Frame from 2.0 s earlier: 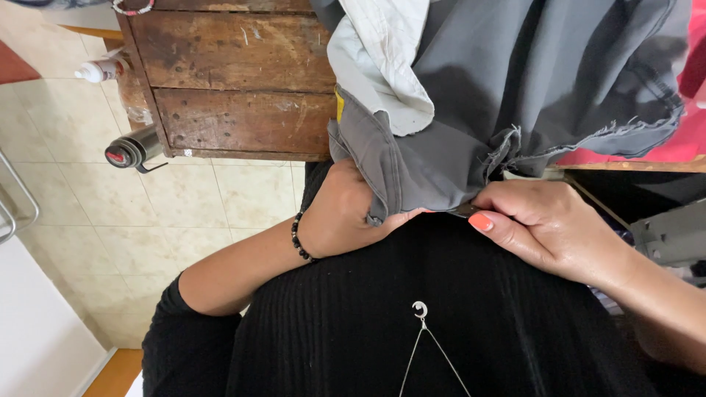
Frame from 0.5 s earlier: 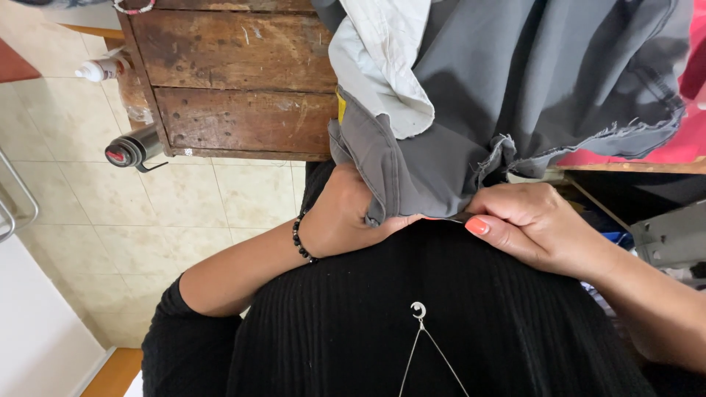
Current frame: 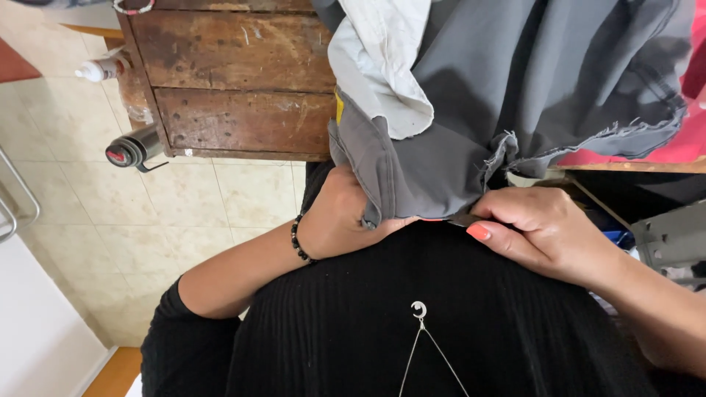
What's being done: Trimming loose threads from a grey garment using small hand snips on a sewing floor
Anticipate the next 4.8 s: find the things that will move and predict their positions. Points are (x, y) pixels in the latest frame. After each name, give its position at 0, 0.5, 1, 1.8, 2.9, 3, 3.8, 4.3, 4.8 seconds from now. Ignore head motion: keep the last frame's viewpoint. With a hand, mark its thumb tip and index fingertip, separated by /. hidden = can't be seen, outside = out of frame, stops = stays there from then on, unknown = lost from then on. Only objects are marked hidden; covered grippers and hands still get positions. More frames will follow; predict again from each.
grey garment with white pocket lining: (491, 103) (491, 104) (489, 104) (492, 103) (493, 101) (493, 101) (493, 102) (493, 93) (526, 76)
blue-handled thread snips: (467, 222) (461, 219) (460, 218) (457, 218) (459, 219) (463, 218) (459, 219) (519, 215) (506, 147)
left hand: (419, 210)/(384, 211) (422, 209)/(390, 209) (424, 209)/(401, 203) (425, 210)/(404, 206) (410, 212)/(386, 211) (409, 212)/(386, 210) (415, 214)/(384, 213) (419, 207)/(396, 198) (414, 129)/(376, 97)
right hand: (476, 227)/(484, 232) (471, 227)/(474, 231) (469, 227)/(477, 232) (461, 226)/(478, 231) (467, 226)/(479, 230) (472, 224)/(480, 230) (466, 225)/(477, 231) (481, 251)/(481, 202) (457, 152)/(480, 149)

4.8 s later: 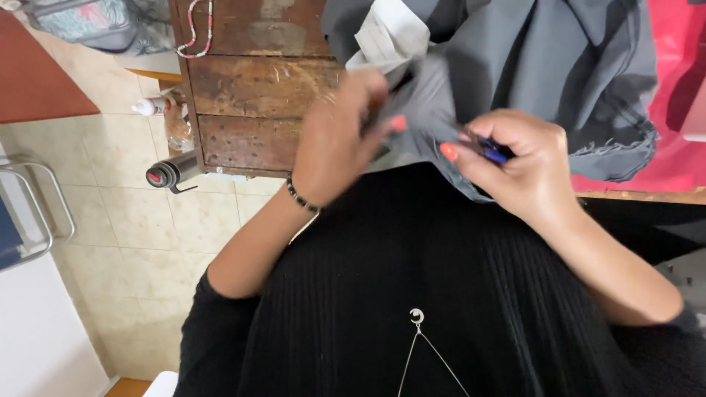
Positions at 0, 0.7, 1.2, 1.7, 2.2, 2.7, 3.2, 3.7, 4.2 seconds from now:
grey garment with white pocket lining: (496, 88) (500, 98) (507, 98) (509, 101) (494, 102) (463, 108) (458, 106) (457, 98) (456, 104)
blue-handled thread snips: (485, 148) (479, 153) (491, 152) (493, 164) (474, 199) (469, 204) (451, 221) (479, 227) (483, 202)
left hand: (408, 132)/(376, 106) (427, 168)/(424, 177) (429, 161)/(391, 109) (440, 173)/(386, 181) (431, 194)/(423, 187) (433, 177)/(417, 193) (418, 165)/(419, 164) (425, 190)/(427, 175) (422, 191)/(422, 171)
right hand: (445, 152)/(464, 150) (453, 153)/(462, 155) (459, 154)/(470, 145) (467, 162)/(468, 151) (456, 189)/(463, 179) (437, 195)/(459, 185) (460, 184)/(444, 186) (472, 219)/(471, 195) (487, 215)/(490, 202)

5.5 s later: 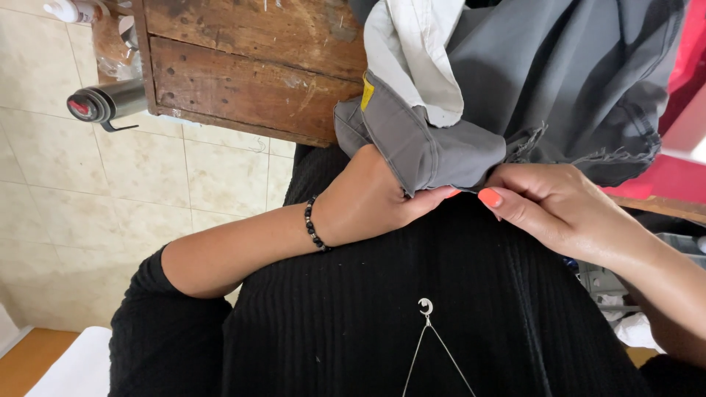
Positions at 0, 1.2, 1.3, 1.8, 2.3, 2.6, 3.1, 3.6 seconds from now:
grey garment with white pocket lining: (513, 93) (519, 95) (520, 95) (527, 84) (561, 73) (563, 88) (572, 106) (575, 107)
blue-handled thread snips: (481, 191) (477, 201) (475, 201) (525, 197) (540, 132) (528, 155) (532, 149) (562, 192)
left hand: (451, 193)/(443, 169) (441, 197)/(429, 174) (441, 196)/(427, 173) (438, 181)/(425, 158) (463, 178)/(410, 159) (463, 176)/(437, 188) (466, 179)/(452, 205) (475, 177)/(447, 210)
right hand: (486, 195)/(510, 220) (485, 211)/(500, 220) (483, 210)/(499, 215) (499, 233)/(513, 193) (503, 136)/(523, 136) (495, 157)/(511, 147) (504, 149)/(521, 145) (560, 205)/(546, 180)

